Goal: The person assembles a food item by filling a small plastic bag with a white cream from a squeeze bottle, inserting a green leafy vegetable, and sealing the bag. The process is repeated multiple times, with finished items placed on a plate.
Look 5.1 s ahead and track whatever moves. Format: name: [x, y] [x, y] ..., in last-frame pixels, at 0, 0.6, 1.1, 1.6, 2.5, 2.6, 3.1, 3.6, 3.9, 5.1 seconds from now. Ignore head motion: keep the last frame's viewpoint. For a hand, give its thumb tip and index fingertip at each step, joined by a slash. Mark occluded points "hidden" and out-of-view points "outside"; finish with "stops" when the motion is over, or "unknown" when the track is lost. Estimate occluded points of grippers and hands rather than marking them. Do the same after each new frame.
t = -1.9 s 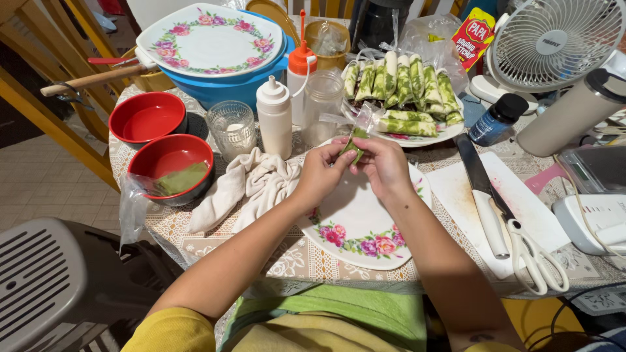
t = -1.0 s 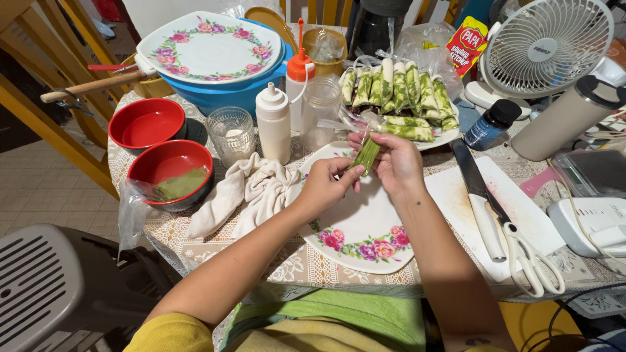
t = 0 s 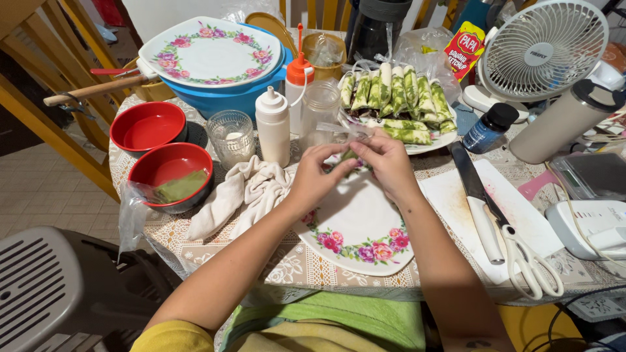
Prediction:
narrow clear plastic bag with green filling: [351, 153] [340, 150] [336, 148] [333, 159] [334, 166] [334, 165] [332, 167] [342, 156] [344, 152] [363, 160]
left hand: [354, 163]/[347, 150] [337, 151]/[335, 153] [334, 148]/[335, 143] [329, 144]/[329, 148] [334, 150]/[334, 151] [333, 150]/[334, 153] [333, 146]/[332, 145] [351, 165]/[353, 151] [345, 159]/[349, 156] [361, 170]/[365, 177]
right hand: [353, 146]/[348, 143] [341, 171]/[346, 172] [336, 170]/[338, 173] [336, 183]/[340, 186] [334, 176]/[343, 181] [334, 178]/[343, 182] [334, 181]/[336, 178] [351, 151]/[351, 148] [347, 151]/[342, 152] [371, 140]/[356, 142]

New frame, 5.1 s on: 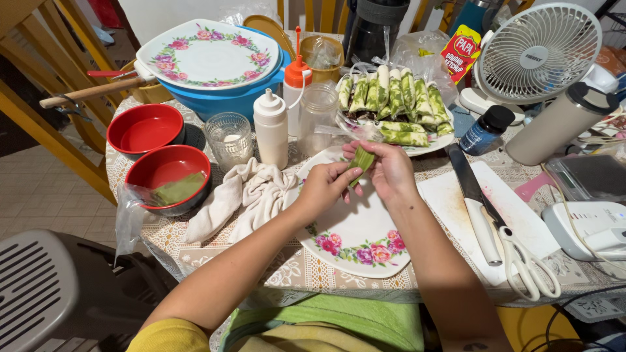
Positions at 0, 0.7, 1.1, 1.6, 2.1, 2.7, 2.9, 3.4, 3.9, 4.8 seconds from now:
narrow clear plastic bag with green filling: [362, 161] [361, 153] [345, 144] [356, 156] [359, 174] [343, 178] [326, 178] [251, 161] [244, 158] [276, 166]
white squeeze bottle: [271, 132] [271, 132] [271, 132] [271, 132] [271, 132] [271, 132] [271, 132] [271, 132] [271, 133] [352, 93]
left hand: [360, 171]/[364, 178] [358, 172]/[360, 172] [348, 163]/[349, 158] [355, 178]/[355, 176] [345, 203]/[341, 199] [337, 172]/[336, 131] [350, 144]/[350, 121] [237, 117]/[245, 110] [230, 116]/[232, 104] [285, 127]/[284, 113]
right hand: [369, 142]/[354, 144] [379, 131]/[359, 130] [356, 152]/[349, 154] [375, 136]/[361, 135] [406, 121]/[395, 116] [387, 124]/[387, 121] [349, 130]/[346, 126] [298, 131]/[301, 120] [262, 149]/[276, 119] [355, 119]/[346, 70]

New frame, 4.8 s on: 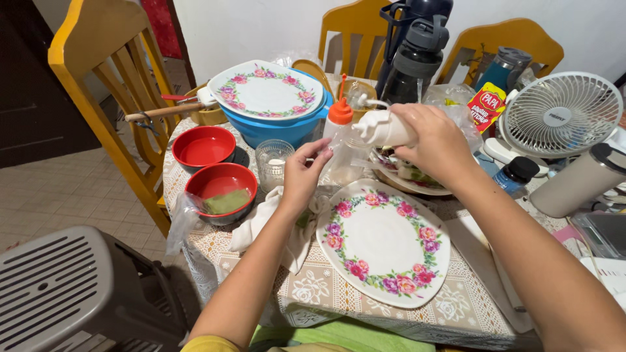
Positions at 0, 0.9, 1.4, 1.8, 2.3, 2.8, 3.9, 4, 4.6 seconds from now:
narrow clear plastic bag with green filling: [318, 186] [324, 185] [326, 182] [328, 180] [331, 175] [331, 175] [323, 174] [319, 173] [304, 162]
white squeeze bottle: [399, 128] [404, 94] [408, 85] [410, 78] [408, 76] [409, 73] [398, 93] [394, 105] [327, 151]
left hand: [331, 152]/[330, 140] [332, 154]/[340, 145] [336, 151]/[344, 142] [344, 146]/[352, 137] [344, 142]/[353, 135] [344, 142]/[352, 136] [332, 135]/[339, 132] [327, 135]/[333, 131] [303, 121]/[305, 116]
right hand: [397, 151]/[394, 109] [396, 114]/[375, 102] [396, 107]/[379, 98] [399, 101]/[383, 93] [402, 101]/[376, 89] [398, 99]/[379, 90] [400, 106]/[382, 85] [395, 121]/[384, 90] [313, 162]/[335, 130]

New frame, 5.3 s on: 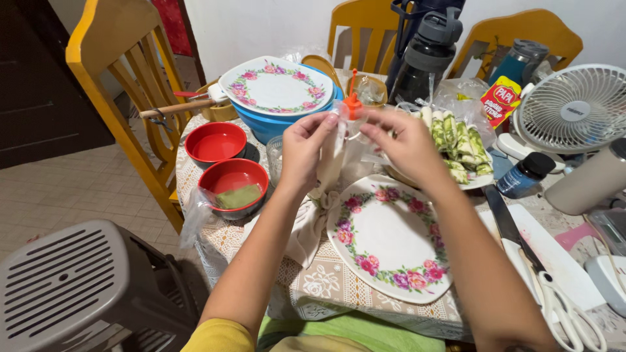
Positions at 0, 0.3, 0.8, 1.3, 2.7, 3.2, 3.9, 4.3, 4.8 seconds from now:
narrow clear plastic bag with green filling: [330, 158] [353, 172] [375, 178] [381, 184] [398, 88] [378, 119] [371, 133] [389, 107] [354, 151]
left hand: [331, 118]/[336, 115] [366, 130]/[374, 123] [395, 139]/[404, 144] [397, 152]/[404, 162] [411, 57]/[411, 65] [380, 109]/[375, 107] [377, 129]/[369, 125] [402, 78]/[389, 79] [339, 116]/[351, 96]
right hand: [366, 130]/[357, 117] [376, 122]/[365, 121] [395, 120]/[383, 123] [405, 128]/[407, 134] [404, 106]/[401, 95] [390, 124]/[387, 121] [389, 128]/[390, 123] [401, 98]/[399, 89] [360, 108]/[353, 105]

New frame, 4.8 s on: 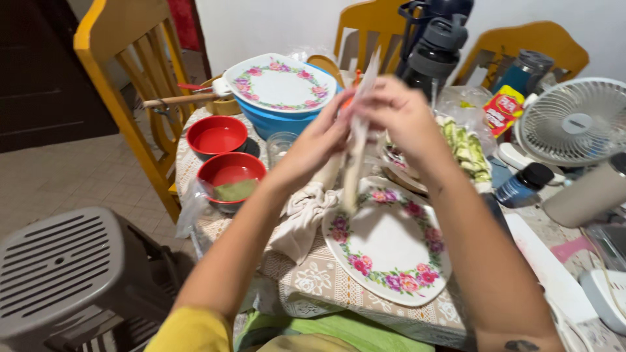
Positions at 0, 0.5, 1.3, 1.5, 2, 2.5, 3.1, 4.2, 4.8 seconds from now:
narrow clear plastic bag with green filling: [356, 152] [288, 163] [275, 166] [275, 164] [269, 159] [253, 177] [254, 161] [260, 136] [261, 132]
left hand: [343, 116]/[356, 97] [278, 148]/[303, 155] [273, 152]/[286, 165] [270, 153]/[285, 165] [270, 144]/[276, 156] [264, 134]/[269, 147] [265, 110]/[269, 123] [263, 91]/[262, 103] [261, 88]/[260, 98]
right hand: [364, 110]/[358, 106] [291, 122]/[276, 126] [281, 113]/[276, 126] [282, 113]/[276, 125] [287, 109]/[272, 116] [269, 132]/[259, 130] [277, 123]/[272, 123] [281, 131]/[277, 131] [278, 133]/[278, 139]

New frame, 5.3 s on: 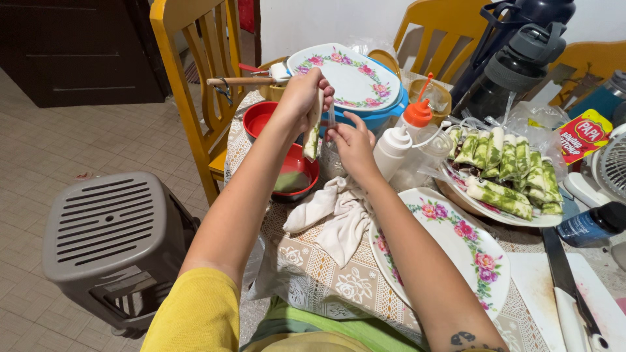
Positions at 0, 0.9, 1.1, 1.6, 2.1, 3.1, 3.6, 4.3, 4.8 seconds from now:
narrow clear plastic bag with green filling: [315, 123] [306, 125] [298, 123] [405, 160] [461, 192] [480, 107] [440, 154] [433, 157] [487, 117]
left hand: [320, 74]/[320, 86] [314, 75]/[314, 94] [300, 78]/[304, 93] [401, 158]/[412, 171] [478, 181]/[481, 188] [495, 93]/[487, 89] [449, 133]/[449, 133] [449, 134]/[441, 135] [544, 57]/[522, 54]
right hand: [330, 133]/[329, 139] [324, 143]/[321, 139] [353, 118]/[358, 98] [436, 113]/[415, 127] [517, 137]/[505, 145] [487, 139]/[480, 126] [475, 155]/[474, 142] [467, 160]/[468, 147] [498, 129]/[494, 110]

